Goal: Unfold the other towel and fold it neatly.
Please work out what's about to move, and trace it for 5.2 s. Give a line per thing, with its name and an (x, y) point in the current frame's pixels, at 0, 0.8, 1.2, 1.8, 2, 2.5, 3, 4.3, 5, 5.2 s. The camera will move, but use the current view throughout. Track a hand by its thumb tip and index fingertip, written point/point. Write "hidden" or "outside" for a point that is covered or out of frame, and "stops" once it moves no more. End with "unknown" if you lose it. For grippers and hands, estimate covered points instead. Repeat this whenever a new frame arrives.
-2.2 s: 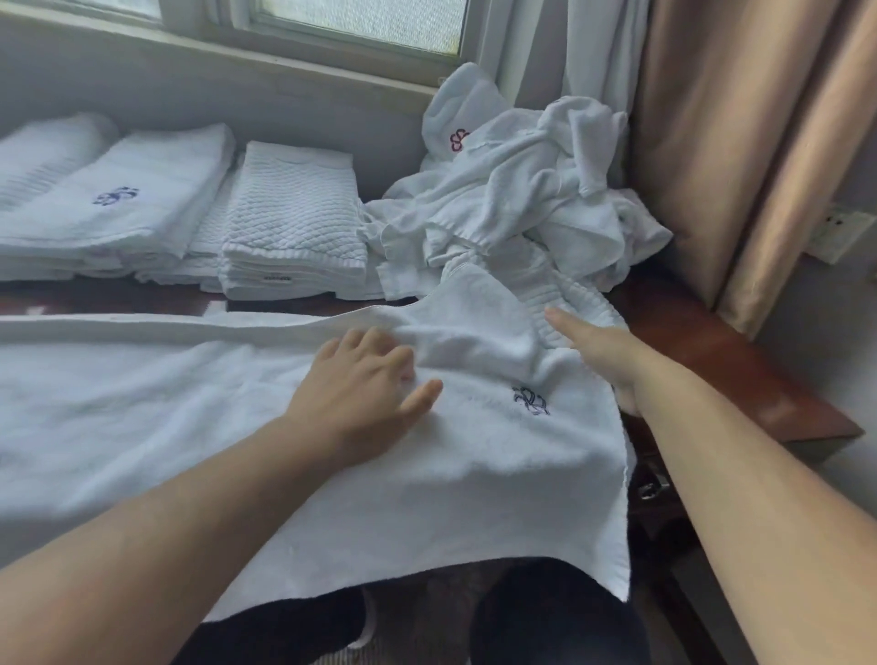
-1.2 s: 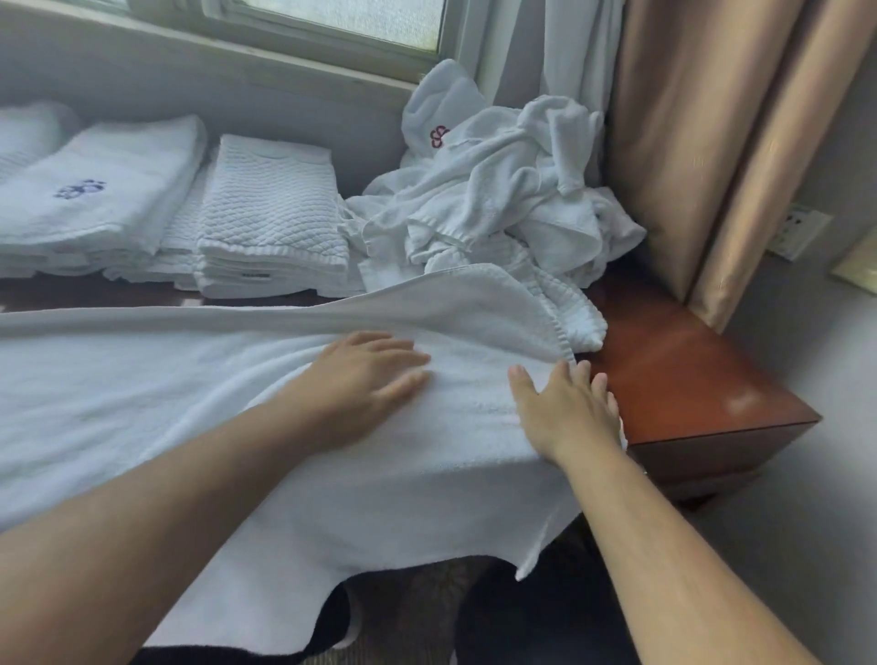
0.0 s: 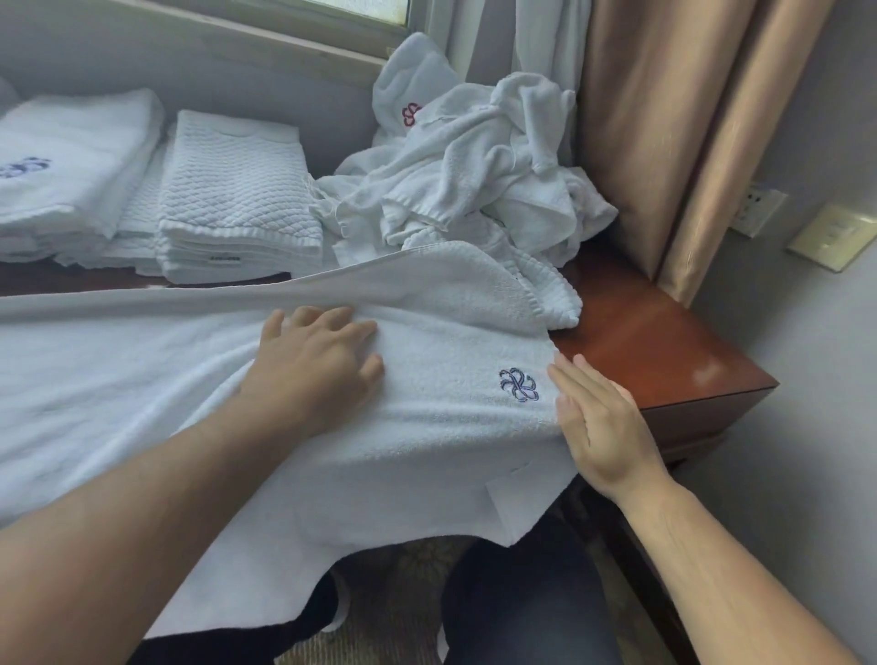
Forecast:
white towel with blue flower logo: (247, 439) (258, 439) (262, 424) (266, 422) (270, 420) (277, 452) (278, 456) (287, 466) (313, 467) (312, 479)
left hand: (377, 353)/(374, 321) (373, 354)/(378, 320) (362, 319)/(365, 264) (336, 286)/(340, 284) (346, 264)/(349, 262) (405, 338)/(389, 337) (403, 339)/(390, 338) (410, 319)/(403, 326) (401, 325)/(397, 335) (397, 342)/(406, 348)
right hand: (566, 394)/(552, 370) (481, 295)/(479, 327) (463, 280)/(456, 329) (454, 258)/(468, 288) (487, 233)/(474, 230) (477, 266)/(536, 276) (459, 281)/(499, 283) (558, 330)/(549, 302) (554, 310)/(550, 288) (567, 321)/(567, 304)

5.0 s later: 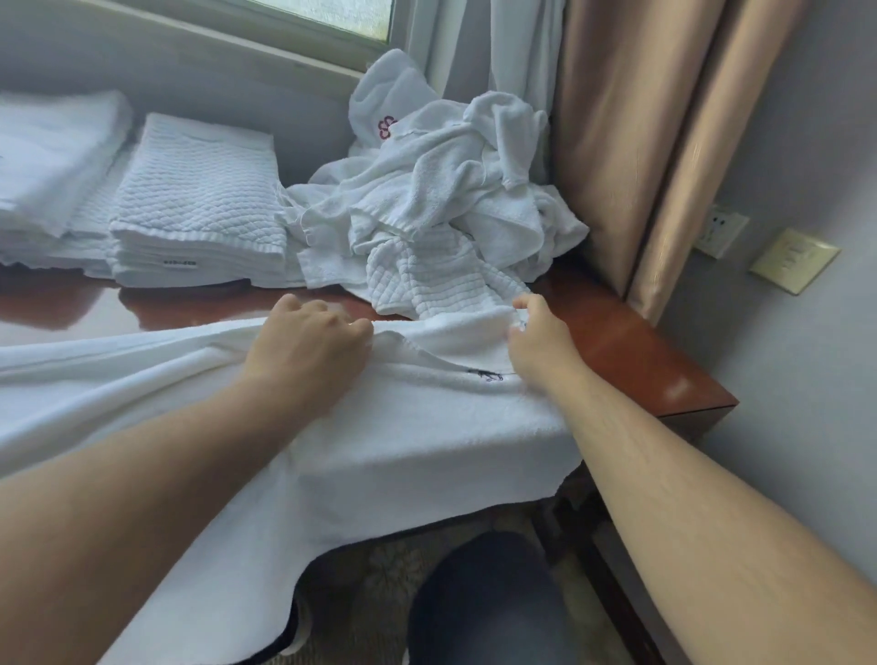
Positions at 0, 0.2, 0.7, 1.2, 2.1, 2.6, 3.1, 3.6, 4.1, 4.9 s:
white towel with blue flower logo: (260, 480) (258, 493) (260, 503) (252, 517) (205, 480) (210, 456) (212, 449) (201, 439) (206, 445) (203, 461)
left hand: (358, 335)/(355, 345) (353, 352)/(363, 358) (385, 421)/(358, 424) (411, 431)/(374, 436) (176, 404)/(175, 337) outside/(8, 265) outside outside outside outside
right hand: (519, 324)/(516, 302) (531, 336)/(531, 318) (566, 373)/(554, 347) (505, 351)/(500, 369) (253, 406)/(299, 336) (194, 371)/(213, 330) outside outside (14, 408)/(19, 418) (47, 450)/(99, 369)

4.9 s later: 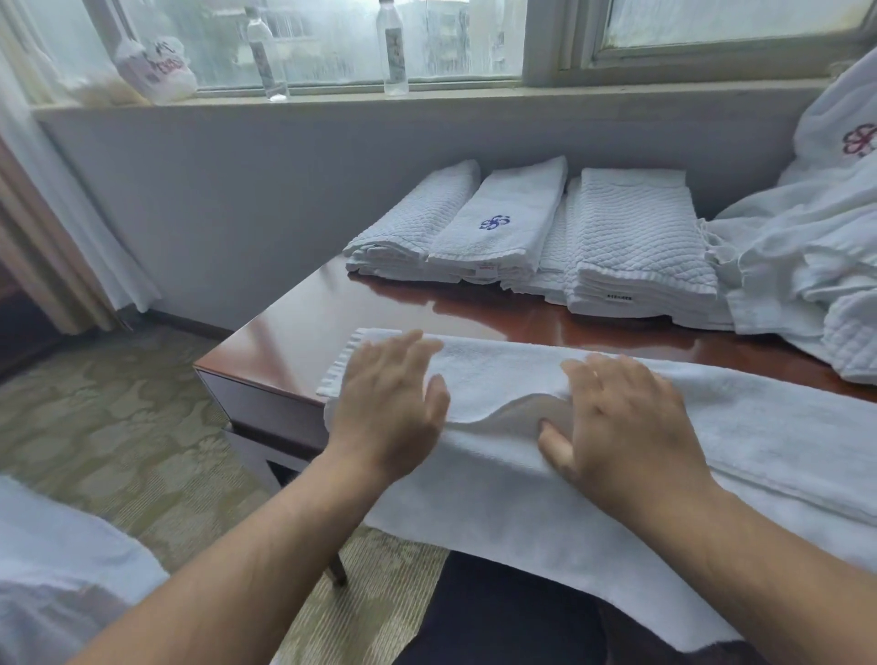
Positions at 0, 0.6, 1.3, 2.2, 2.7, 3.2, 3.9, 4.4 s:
white towel with blue flower logo: (658, 487) (643, 489) (659, 490) (650, 475) (659, 477) (649, 470) stops
left hand: (436, 375)/(437, 343) (570, 425)/(570, 361) (704, 464)/(704, 413) outside outside outside outside outside
right hand: (548, 432)/(573, 380) (685, 446)/(672, 379) outside outside outside outside outside outside

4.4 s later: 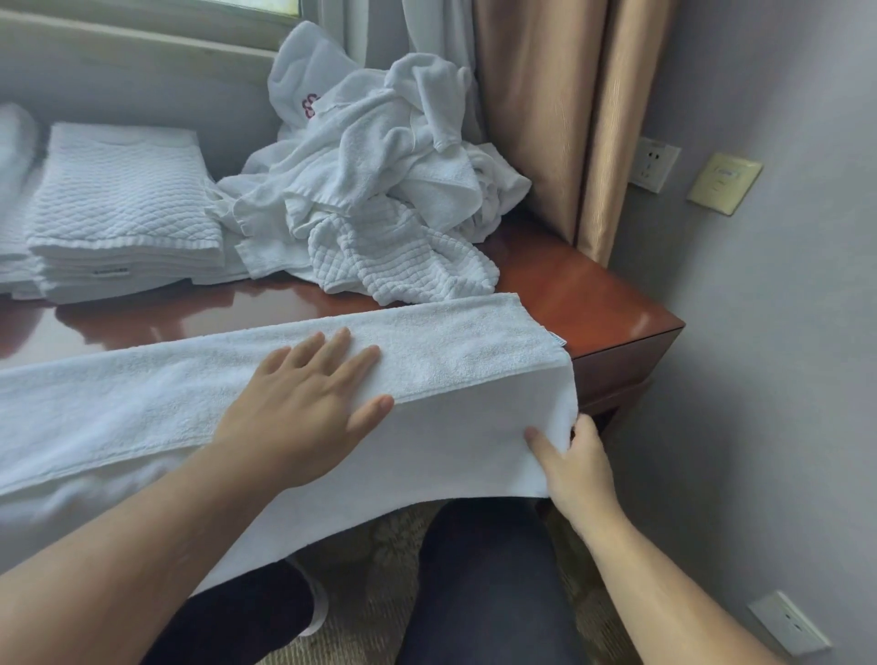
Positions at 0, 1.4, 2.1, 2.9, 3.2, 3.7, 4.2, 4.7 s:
white towel with blue flower logo: (171, 446) (212, 410) (257, 410) (259, 416) (243, 419) (158, 426) (176, 383) (140, 383)
left hand: (387, 394)/(377, 340) (403, 282)/(401, 296) (402, 288)/(397, 300) (401, 304)/(395, 312) (386, 311)/(379, 310) (63, 409)/(95, 388) (88, 367)/(126, 329) outside
right hand: (528, 427)/(546, 423) (492, 311)/(504, 299) (465, 297)/(477, 292) (521, 274)/(530, 293) (452, 290)/(464, 293) (207, 508)/(186, 444) (136, 424)/(159, 403) (132, 359)/(159, 358)

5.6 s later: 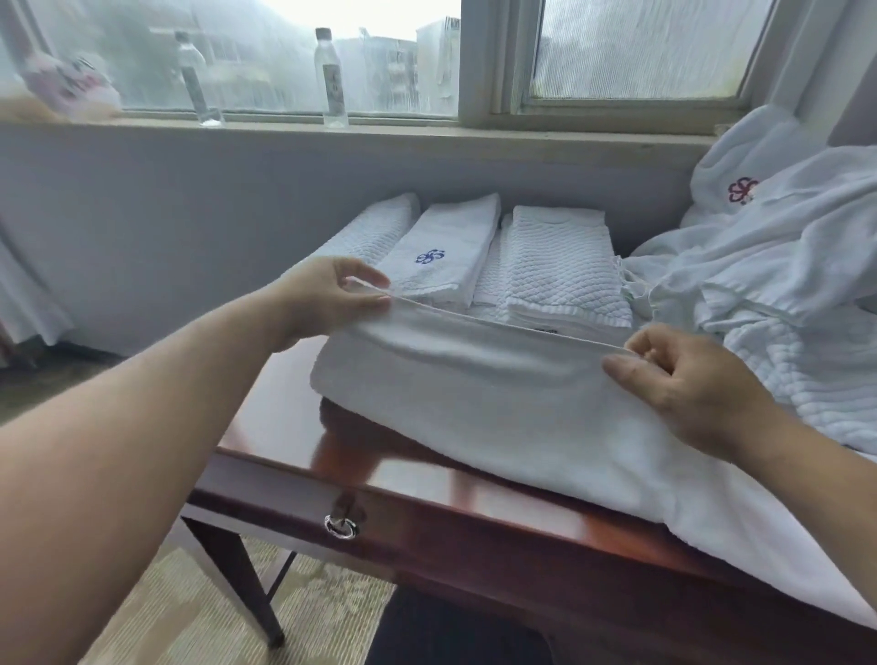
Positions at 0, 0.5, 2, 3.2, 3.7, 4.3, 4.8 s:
white towel with blue flower logo: (603, 432) (583, 440) (602, 453) (598, 442) (586, 438) (604, 441) (589, 433)
left hand: (395, 300)/(393, 286) (346, 351)/(370, 344) (536, 409)/(540, 369) (663, 419)/(667, 391) (524, 406)/(534, 372) (386, 351)/(378, 345) (371, 360)/(331, 349)
right hand: (604, 358)/(629, 373) (599, 385)/(607, 400) (759, 441)/(818, 463) (800, 485)/(783, 474) (595, 450)/(601, 395) (528, 397)/(518, 400) (516, 410)/(516, 419)

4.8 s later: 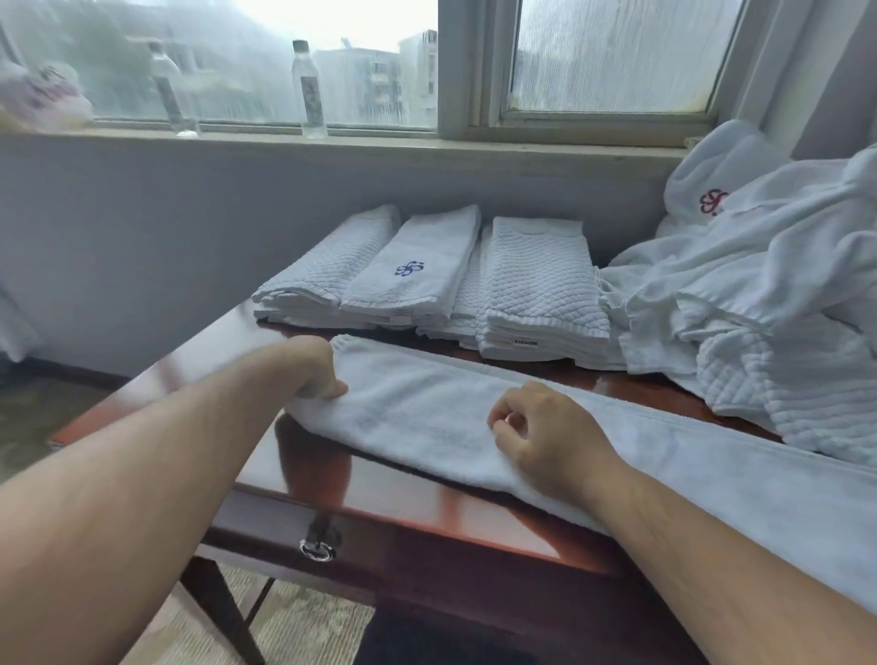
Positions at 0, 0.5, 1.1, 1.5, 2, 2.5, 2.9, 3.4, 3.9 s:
white towel with blue flower logo: (569, 446) (560, 449) (672, 509) (719, 501) (754, 491) (875, 537) (853, 539) (834, 539) (776, 555)
left hand: (349, 375)/(308, 364) (331, 342)/(327, 361) (626, 355)/(622, 377) (531, 355)/(553, 340) (650, 391)/(661, 345) (822, 490)/(826, 431) (802, 497)/(780, 439) (789, 503)/(759, 438) (672, 492)/(682, 456)
right hand: (495, 424)/(495, 434) (493, 428)/(493, 438) (685, 310)/(576, 357) (607, 391)/(591, 411) (876, 431)/(831, 429) outside outside outside (811, 549)/(791, 518)

